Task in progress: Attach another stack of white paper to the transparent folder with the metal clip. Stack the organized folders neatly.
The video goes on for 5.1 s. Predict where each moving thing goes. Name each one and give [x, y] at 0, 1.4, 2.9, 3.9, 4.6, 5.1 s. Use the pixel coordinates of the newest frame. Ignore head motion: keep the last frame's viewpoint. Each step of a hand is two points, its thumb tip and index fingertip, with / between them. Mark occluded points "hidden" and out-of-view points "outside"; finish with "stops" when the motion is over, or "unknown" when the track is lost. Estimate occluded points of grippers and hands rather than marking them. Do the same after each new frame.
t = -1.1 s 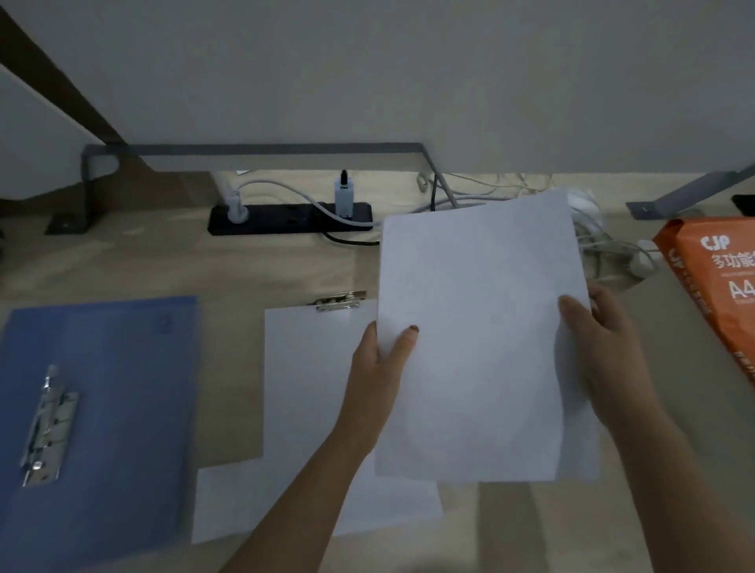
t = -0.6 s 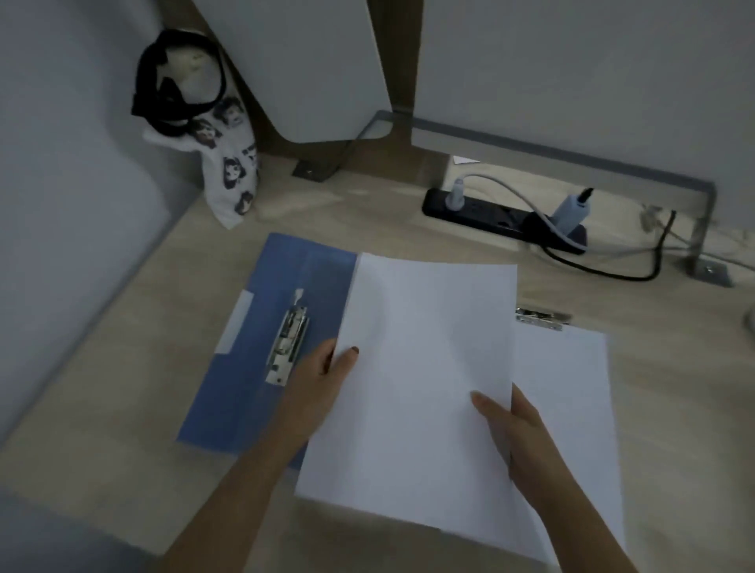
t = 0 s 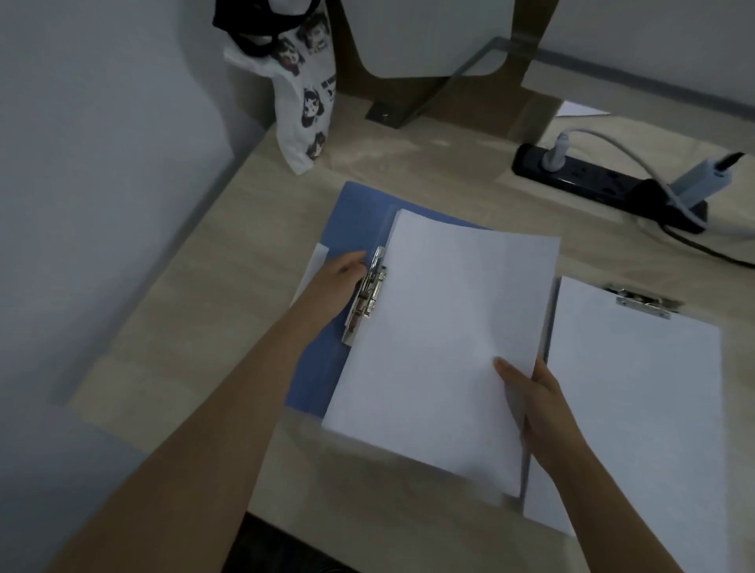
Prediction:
stack of white paper: [446, 348] [444, 350] outside [651, 415] stops
transparent folder with metal side clip: [395, 319] [393, 329] [751, 445] [658, 423] stops
blue folder: [348, 272] [348, 272] [348, 272] [348, 272] [384, 325] [469, 335]
left hand: [364, 267]/[379, 260] [366, 301]/[362, 320] [660, 401]/[686, 387] [532, 365]/[514, 321] [331, 276]/[304, 282] [418, 275]/[400, 276]
right hand: [496, 361]/[493, 341] [493, 371]/[494, 352] outside [653, 407]/[705, 369] [467, 329]/[463, 334] [585, 315]/[582, 313]

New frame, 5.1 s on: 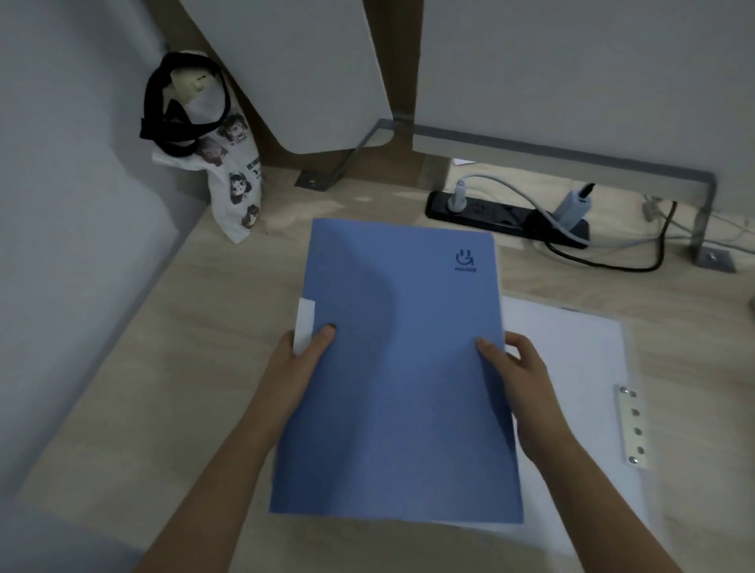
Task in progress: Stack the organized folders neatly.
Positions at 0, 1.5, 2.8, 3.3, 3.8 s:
stack of white paper: [566, 408] [717, 241] hidden hidden hidden
transparent folder with metal side clip: [576, 419] [720, 230] hidden hidden hidden
blue folder: [401, 366] [618, 369] [368, 321] [325, 283] [326, 274]
left hand: [334, 322]/[328, 323] [575, 408]/[534, 337] [316, 300]/[302, 300] [275, 255]/[261, 252] [282, 246]/[266, 256]
right hand: [478, 338]/[482, 335] [749, 393]/outside [414, 327]/[414, 321] [359, 276]/[373, 299] [357, 270]/[391, 299]

